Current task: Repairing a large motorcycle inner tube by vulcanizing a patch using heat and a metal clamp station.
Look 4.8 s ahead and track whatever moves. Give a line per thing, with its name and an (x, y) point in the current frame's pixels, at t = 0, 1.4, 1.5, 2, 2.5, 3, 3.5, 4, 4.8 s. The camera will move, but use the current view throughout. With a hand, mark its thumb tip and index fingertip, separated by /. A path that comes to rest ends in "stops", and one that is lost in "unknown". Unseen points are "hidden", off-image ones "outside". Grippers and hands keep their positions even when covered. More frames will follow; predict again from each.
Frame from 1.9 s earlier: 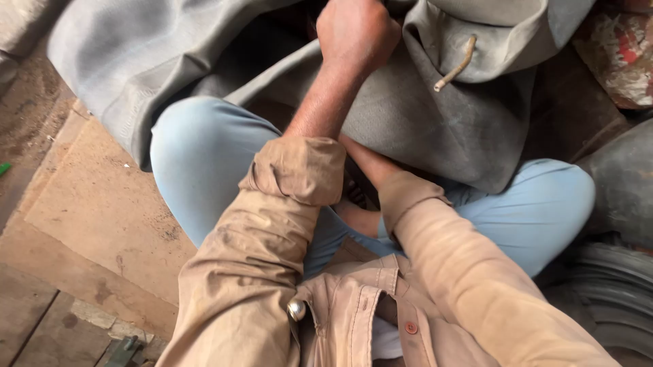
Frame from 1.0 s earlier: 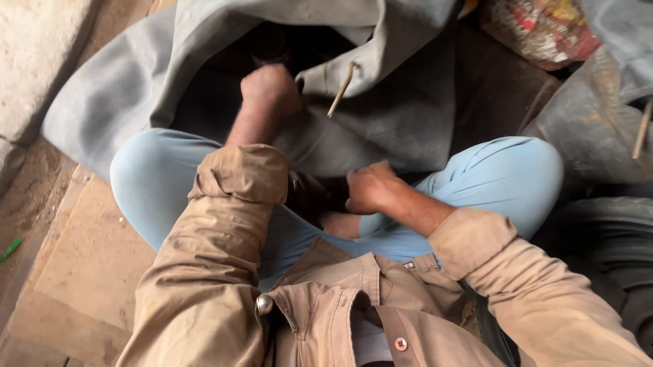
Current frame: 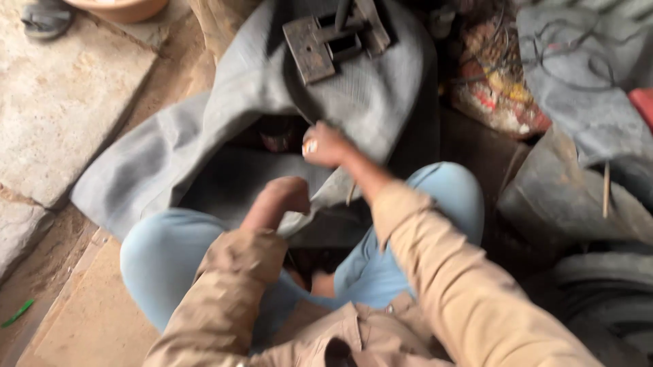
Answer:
large grey rubber inner tube: (270, 107) (253, 88) stops
small yellow matchbox: (309, 147) (329, 81) (329, 82) (317, 85) (310, 84) (310, 80) (313, 84) (319, 83) (318, 72)
left hand: (306, 212)/(300, 204) (324, 62)/(321, 69) (320, 62)/(319, 69) (311, 64)/(319, 74) (307, 63)/(317, 74) (305, 60)/(315, 71) (310, 64)/(323, 66) (305, 45)/(337, 71) (292, 37)/(328, 63)
right hand: (305, 145)/(305, 136) (331, 95)/(339, 80) (333, 93)/(338, 83) (318, 97)/(321, 84) (312, 91)/(313, 88) (325, 84)/(319, 76) (316, 86)/(315, 79) (326, 76)/(325, 69) (356, 65)/(357, 50)

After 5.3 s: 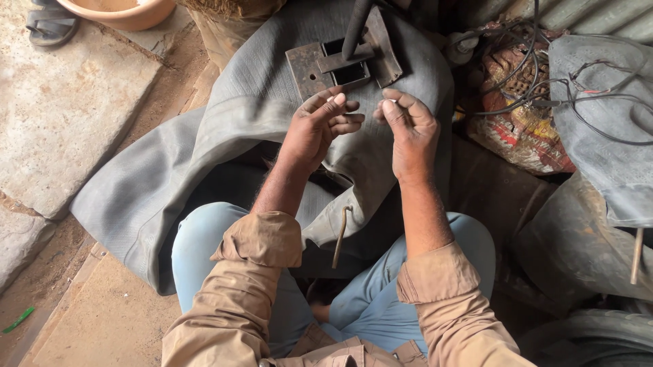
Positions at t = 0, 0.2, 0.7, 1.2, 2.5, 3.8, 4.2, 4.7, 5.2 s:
small yellow matchbox: (333, 104) (338, 108) (341, 112) (342, 112) (297, 43) (304, 34) (304, 35) (303, 35) (295, 36)
matchstick: (392, 101) (396, 101) (371, 106) (364, 113) (356, 71) (354, 72) (355, 72) stops
left hand: (337, 95)/(345, 88) (348, 108)/(343, 97) (354, 123)/(346, 106) (347, 120)/(345, 106) (305, 43)/(288, 33) (309, 36)/(294, 26) (310, 37)/(295, 26) (307, 37)/(294, 26) (298, 38)/(286, 26)
right hand: (386, 105)/(384, 94) (390, 101)/(390, 95) (378, 109)/(380, 103) (370, 105)/(372, 102) (359, 69)/(364, 68) (355, 72)/(360, 74) (355, 72)/(361, 73) (360, 70)/(365, 72) (365, 68)/(369, 72)

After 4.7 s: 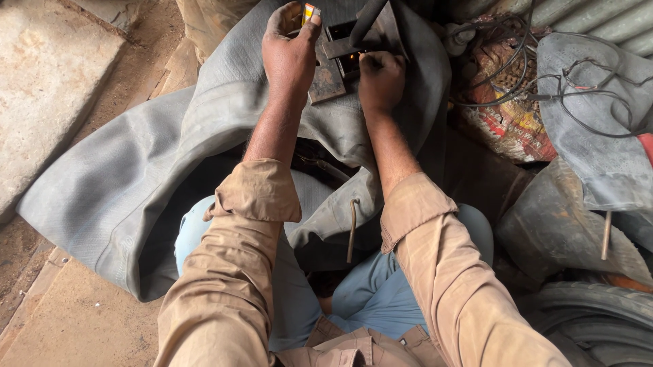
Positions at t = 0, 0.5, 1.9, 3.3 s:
small yellow matchbox: (308, 14) (300, 14) (302, 15) (304, 32)
left hand: (314, 16)/(297, 3) (306, 17)/(289, 2) (307, 16)/(291, 3) (313, 30)/(304, 26)
right hand: (362, 56)/(366, 58) (366, 54)/(370, 58) (354, 54)/(360, 58) (421, 104)/(423, 103)

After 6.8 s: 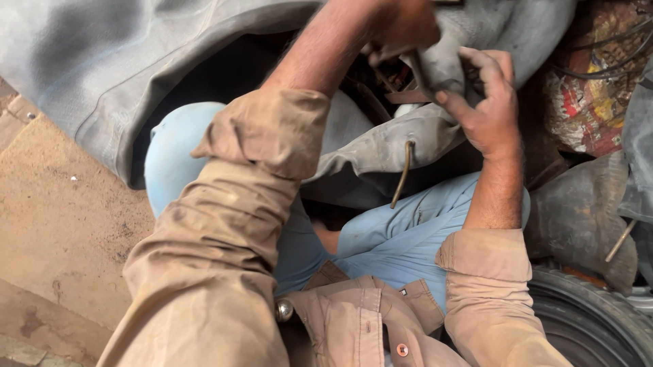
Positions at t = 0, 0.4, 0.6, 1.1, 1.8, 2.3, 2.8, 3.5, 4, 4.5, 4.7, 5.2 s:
large grey rubber inner tube: (245, 25) outside stops
small yellow matchbox: hidden hidden hidden hidden hidden hidden hidden (442, 59) (442, 14) outside outside outside
matchstick: hidden hidden hidden hidden hidden hidden hidden (445, 56) (437, 41) outside outside outside
right hand: (438, 91)/(461, 54) (452, 50)/(459, 55) (451, 56)/(457, 61) (464, 52)/(458, 58) (460, 51)/(454, 56) (461, 55)/(456, 59) (468, 62)/(461, 67) (474, 78)/(473, 58) (459, 55)/(461, 49) outside outside outside

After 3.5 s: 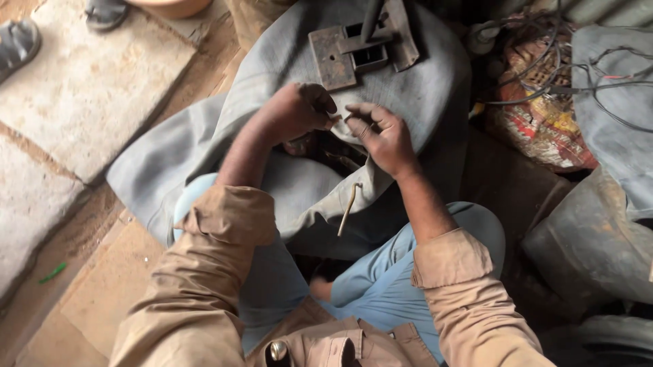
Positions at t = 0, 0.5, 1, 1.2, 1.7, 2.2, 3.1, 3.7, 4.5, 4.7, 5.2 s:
small yellow matchbox: (331, 115) (326, 91) (272, 52) (270, 53) (287, 51) (329, 71) (341, 62) (343, 54) (347, 46) stops
matchstick: (347, 115) (348, 110) (365, 50) (363, 50) (371, 49) (371, 49) (371, 49) (371, 49) hidden hidden hidden
matchstick: hidden hidden hidden hidden hidden hidden hidden (357, 45) (341, 30) (358, 48) (361, 51)
left hand: (329, 125)/(333, 114) (333, 107)/(336, 82) (279, 56)/(274, 44) (278, 57)/(274, 42) (299, 51)/(288, 47) (326, 50)/(336, 50) (336, 40)/(355, 49) (339, 45)/(354, 50) (339, 50)/(328, 21) stops
right hand: (352, 120)/(350, 109) (351, 111)/(353, 108) (369, 47)/(371, 51) (366, 47)/(367, 50) (380, 40)/(386, 36) (340, 79)/(340, 72) (348, 66)/(350, 60) (375, 46)/(375, 44) (367, 39)/(369, 34) (371, 48)/(374, 43) (376, 51)/(379, 48)

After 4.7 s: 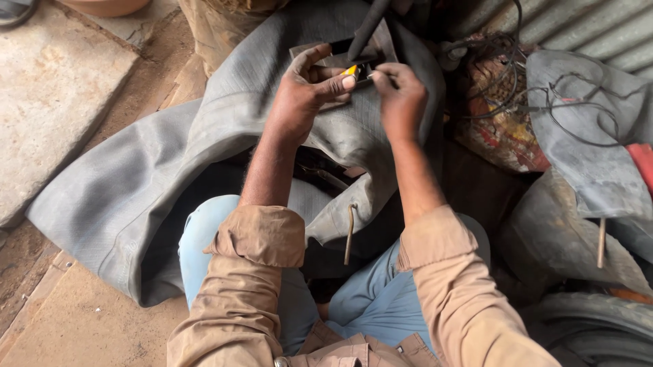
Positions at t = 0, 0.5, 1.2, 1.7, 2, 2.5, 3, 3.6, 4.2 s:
small yellow matchbox: (354, 72) (350, 73) (319, 57) (315, 58) (315, 57) (313, 58) (310, 57) (305, 58) (304, 56)
matchstick: (371, 75) (370, 76) (360, 73) (355, 76) (360, 75) (363, 75) (367, 74) (371, 42) (341, 48)
left hand: (349, 78)/(329, 46) (347, 79)/(325, 47) (323, 60)/(306, 44) (322, 60)/(303, 45) (321, 59)/(302, 46) (319, 57)/(298, 47) (317, 56)/(296, 46) (311, 55)/(292, 48) (310, 53)/(290, 47)
right hand: (375, 72)/(378, 67) (377, 74)/(379, 71) (370, 71)/(371, 72) (363, 75)/(362, 76) (368, 75)/(368, 75) (374, 72)/(371, 77) (375, 73)/(374, 75) (377, 36)/(377, 40) (414, 40)/(407, 38)

